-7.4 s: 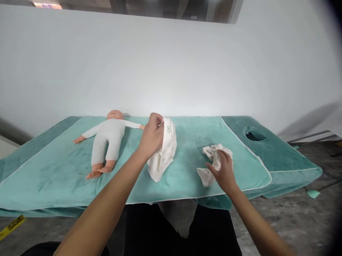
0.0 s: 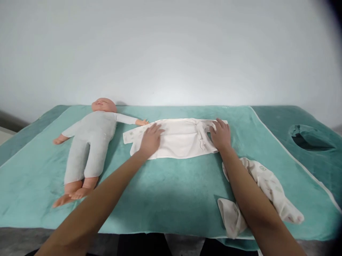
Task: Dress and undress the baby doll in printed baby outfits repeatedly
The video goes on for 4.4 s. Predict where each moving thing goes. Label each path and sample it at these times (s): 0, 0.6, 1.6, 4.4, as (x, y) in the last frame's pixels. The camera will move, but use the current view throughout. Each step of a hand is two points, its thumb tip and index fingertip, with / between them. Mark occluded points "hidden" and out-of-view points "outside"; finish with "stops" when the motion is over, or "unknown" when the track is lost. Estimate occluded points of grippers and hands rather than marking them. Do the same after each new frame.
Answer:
baby doll: (95, 132) (95, 132) (95, 132) (184, 148)
printed baby shirt: (181, 139) (176, 139) (171, 145) (163, 143)
left hand: (162, 139)/(166, 135) (159, 159)/(161, 157) (130, 158)/(133, 152) (163, 139)/(164, 138)
right hand: (209, 127)/(209, 122) (210, 154)/(205, 151) (203, 163)/(200, 159) (199, 137)/(197, 139)

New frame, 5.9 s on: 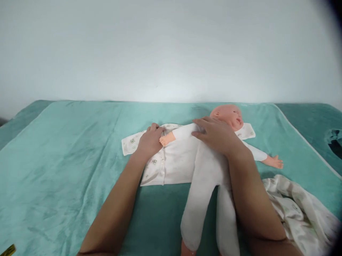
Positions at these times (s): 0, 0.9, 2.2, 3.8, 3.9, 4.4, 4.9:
baby doll: (215, 158) (190, 161) (186, 147) (180, 149) (181, 148) (181, 147) (183, 146)
printed baby shirt: (175, 158) (162, 157) (165, 151) (159, 137) (159, 135) (160, 137) (170, 157)
left hand: (163, 141)/(165, 133) (156, 123)/(159, 121) (172, 131)/(170, 125) (154, 164)/(153, 159) (153, 161)/(154, 158) (166, 169)/(176, 160) (178, 146)/(171, 140)
right hand: (196, 131)/(193, 123) (162, 133)/(163, 130) (198, 133)/(197, 132) (191, 138)/(190, 131) stops

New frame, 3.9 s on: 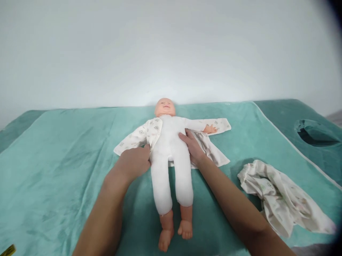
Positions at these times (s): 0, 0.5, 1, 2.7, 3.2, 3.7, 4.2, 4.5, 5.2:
baby doll: (170, 144) (171, 143) (172, 142) (163, 143) (158, 142) (163, 147) (168, 152) stops
printed baby shirt: (152, 135) (151, 135) (162, 152) (187, 147) (193, 143) (191, 145) (175, 132) (168, 139) (168, 139)
left hand: (147, 158)/(147, 156) (156, 159)/(165, 153) (167, 141)/(162, 137) (189, 125)/(191, 118) (184, 124)/(186, 121) unknown
right hand: (179, 134)/(179, 129) (180, 133)/(178, 128) (179, 133)/(178, 129) (198, 131)/(200, 132) (219, 115)/(219, 121) (192, 137)/(188, 118) (170, 165)/(163, 148) (168, 160)/(160, 155) (249, 206)/(245, 190)

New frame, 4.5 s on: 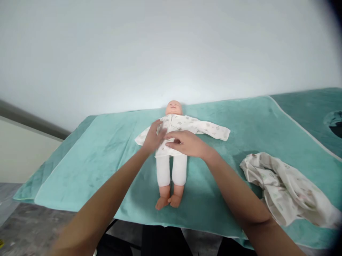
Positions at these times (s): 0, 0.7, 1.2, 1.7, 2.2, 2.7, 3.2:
printed baby pants: (281, 188) (281, 188) (232, 200) (173, 178) (163, 192) (155, 206) outside
left hand: (165, 131)/(164, 123) (165, 169)/(161, 155) (185, 179)/(182, 157) (138, 161)/(142, 161) (137, 183)/(144, 168) (118, 174)/(131, 163) (124, 215)/(133, 192)
right hand: (169, 142)/(164, 139) (245, 192)/(243, 178) (228, 185)/(227, 184) (183, 153)/(192, 154) (155, 162)/(144, 152) (118, 211)/(151, 188) (131, 226)/(149, 200)

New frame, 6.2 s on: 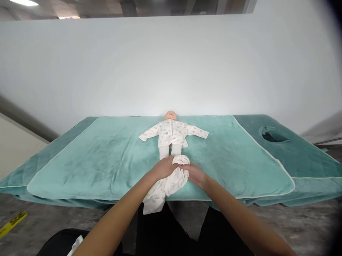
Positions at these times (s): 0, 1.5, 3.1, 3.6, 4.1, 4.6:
printed baby pants: (168, 183) (169, 176) (177, 162) (176, 155) (172, 150) (170, 149)
right hand: (180, 166)/(177, 163) (180, 159)/(180, 153) unknown

